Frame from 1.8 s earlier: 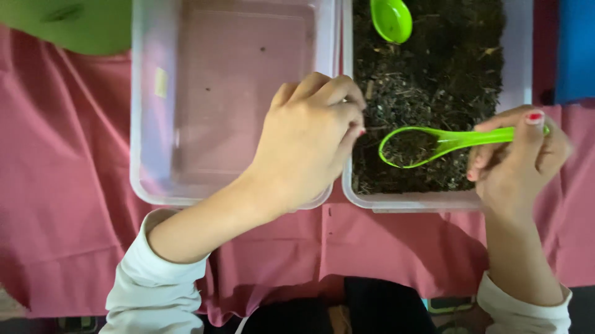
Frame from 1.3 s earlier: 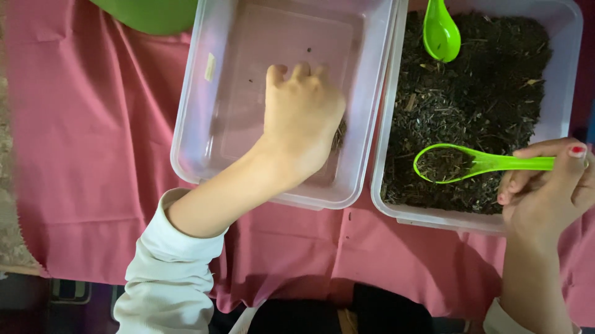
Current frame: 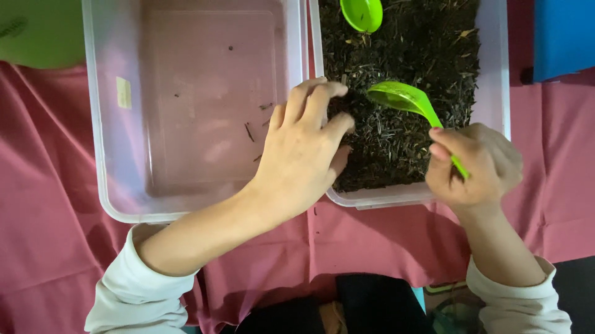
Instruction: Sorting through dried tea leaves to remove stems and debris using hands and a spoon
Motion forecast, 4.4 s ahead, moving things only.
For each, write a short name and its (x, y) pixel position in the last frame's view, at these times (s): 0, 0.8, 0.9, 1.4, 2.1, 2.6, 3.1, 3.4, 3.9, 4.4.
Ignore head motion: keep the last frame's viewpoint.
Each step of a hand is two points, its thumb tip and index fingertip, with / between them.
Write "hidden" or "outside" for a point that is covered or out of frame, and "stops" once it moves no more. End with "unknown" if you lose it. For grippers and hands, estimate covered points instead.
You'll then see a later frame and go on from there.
green plastic spoon: (423, 105) (429, 129) (416, 140) (381, 155) (392, 145) (415, 127) (418, 121) (413, 127) (402, 145) (403, 145)
left hand: (343, 150)/(342, 131) (329, 154)/(340, 135) (324, 150)/(337, 137) (319, 140)/(331, 140) (328, 148)/(340, 168) (319, 120)/(356, 110) (325, 123)/(357, 114) (333, 119)/(360, 116) (362, 175)/(357, 178) (365, 151)/(361, 151)
right hand: (438, 147)/(435, 136) (477, 141)/(457, 133) (460, 146)/(439, 141) (398, 166)/(391, 164) (427, 109)/(409, 134) (472, 92)/(447, 116) (478, 91)/(448, 111) (469, 97)/(440, 118) (438, 109)/(419, 135) (442, 107)/(425, 133)

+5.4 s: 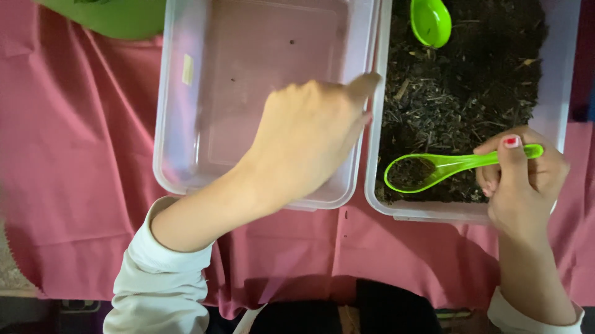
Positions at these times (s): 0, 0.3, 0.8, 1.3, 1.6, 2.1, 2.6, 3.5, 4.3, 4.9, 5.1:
green plastic spoon: (453, 165) (460, 163) (459, 160) (461, 166) (424, 170) (489, 131) (485, 114) (471, 103) (446, 136) (438, 171) (457, 153)
left hand: (368, 117)/(365, 87) (411, 170)/(436, 169) (393, 169)/(459, 150) (385, 135)/(428, 129) (386, 140)/(427, 140) (392, 137)/(423, 136) (390, 143)/(423, 142) (370, 146)/(381, 127) (371, 146)/(376, 135) (370, 144)/(387, 124) (370, 149)/(383, 126)
right hand: (507, 132)/(480, 155) (510, 133)/(478, 156) (513, 132)/(478, 154) (467, 214)/(470, 205) (432, 197)/(442, 194) (503, 176)/(498, 164) (501, 135)/(492, 144) (485, 151)/(476, 134) (450, 177)/(444, 162) (443, 216)/(439, 206) (452, 193)/(455, 183)

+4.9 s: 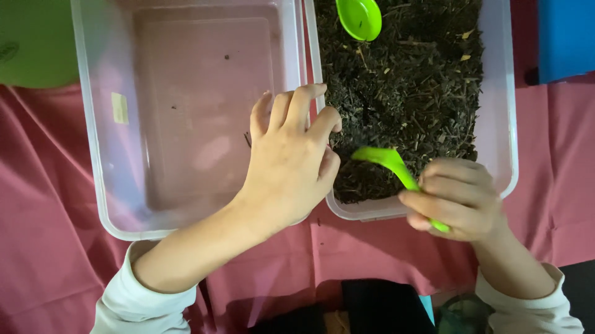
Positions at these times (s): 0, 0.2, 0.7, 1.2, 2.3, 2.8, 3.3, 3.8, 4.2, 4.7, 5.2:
green plastic spoon: (396, 165) (414, 143) (426, 59) (391, 74) (398, 122) (415, 119) (421, 119) (433, 113) (425, 141) stops
thin dried tea stem: hidden hidden hidden hidden hidden hidden hidden (374, 114) (364, 149) (368, 150) (373, 151)
left hand: (322, 151)/(333, 129) (323, 156)/(330, 131) (327, 155)/(330, 128) (330, 160)/(331, 129) (329, 156)/(334, 131) (335, 155)/(347, 116) (335, 144)/(349, 111) (337, 144)/(350, 119) (342, 152)/(367, 141) (356, 163)/(364, 159) (360, 145)/(355, 154)
right hand: (408, 211)/(404, 200) (416, 184)/(418, 172) (444, 106)/(429, 85) (401, 107)/(394, 92) (436, 125)/(414, 122) (483, 89)/(436, 107) (497, 95)/(448, 106) (519, 91)/(467, 106) (511, 113)/(457, 128) (503, 114)/(451, 132) (502, 113)/(451, 130)

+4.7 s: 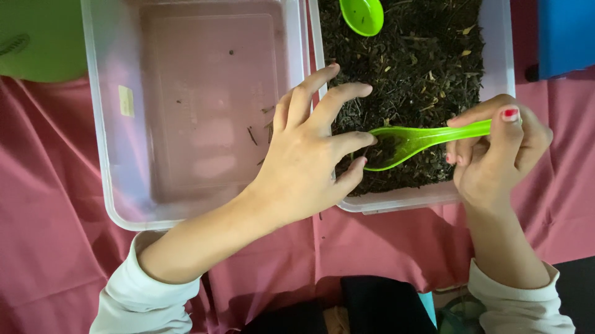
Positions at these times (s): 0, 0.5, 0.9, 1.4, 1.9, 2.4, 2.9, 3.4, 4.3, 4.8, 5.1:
thin dried tea stem: (372, 144) (377, 144) (331, 122) hidden hidden hidden hidden hidden hidden hidden hidden
left hand: (360, 156)/(368, 152) (364, 138)/(360, 146) (311, 117)/(311, 121) (255, 137)/(264, 123) (264, 138)/(279, 128) (373, 156)/(378, 150) (361, 149)/(354, 162) (363, 149)/(360, 166) (365, 141)/(371, 142) (257, 122)/(268, 121) (253, 132)/(265, 131)
right hand: (505, 107)/(454, 126) (504, 105)/(453, 124) (507, 106)/(461, 126) (514, 107)/(471, 127) (511, 105)/(471, 128) (505, 106)/(454, 124) (494, 112)/(446, 129) (492, 116)/(445, 128) (495, 113)/(450, 127) (498, 113)/(454, 129) (502, 114)/(460, 130)

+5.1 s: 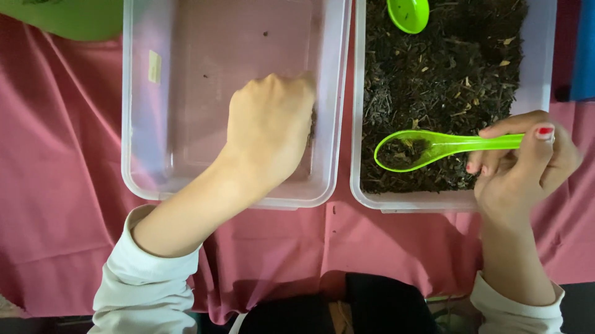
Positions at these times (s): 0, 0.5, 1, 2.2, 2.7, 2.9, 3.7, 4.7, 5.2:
green plastic spoon: (445, 145) (448, 145) (446, 147) (444, 143) (445, 142) (446, 142) (442, 143) (449, 124) (446, 125)
left hand: (279, 116)/(291, 117) (389, 156)/(404, 155) (396, 182)/(410, 154) (400, 173)/(399, 173) (404, 164)/(395, 171) (409, 163)/(393, 173) (269, 123)/(283, 127) (270, 127)/(281, 117) (271, 135)/(278, 127)
right hand: (539, 127)/(489, 139) (540, 121)/(489, 137) (525, 120)/(473, 133) (519, 121)/(465, 132) (525, 121)/(471, 132) (527, 122)/(474, 132) (530, 122)/(480, 134) (527, 136)/(486, 127) (521, 133)/(480, 127)

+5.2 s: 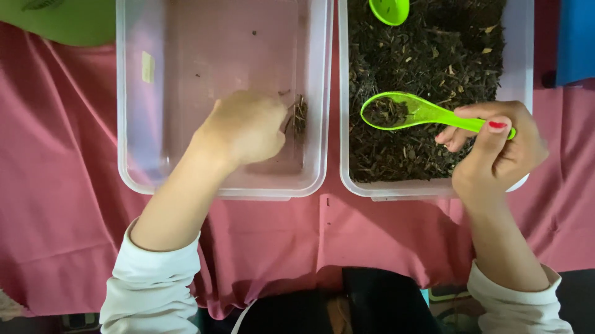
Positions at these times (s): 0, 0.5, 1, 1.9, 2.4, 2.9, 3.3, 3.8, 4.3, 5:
green plastic spoon: (430, 113) (436, 112) (446, 111) (506, 56) (528, 20) (491, 64) (466, 79) (464, 125) (454, 90) (488, 100)
left hand: (264, 132)/(271, 125) (296, 126)/(297, 128) (329, 101)/(325, 82) (357, 186)/(380, 122) (362, 182)/(377, 102) (377, 177)/(390, 104) (373, 176)/(391, 105) (372, 176)/(387, 107) stops
right hand: (500, 116)/(464, 114) (499, 118)/(467, 113) (466, 157)/(451, 159) (523, 93)/(515, 80) (540, 69)/(534, 37) (513, 78)/(494, 62) (474, 108)/(465, 102) (481, 173)/(473, 154) (460, 101)/(458, 117) (508, 100)/(494, 109)

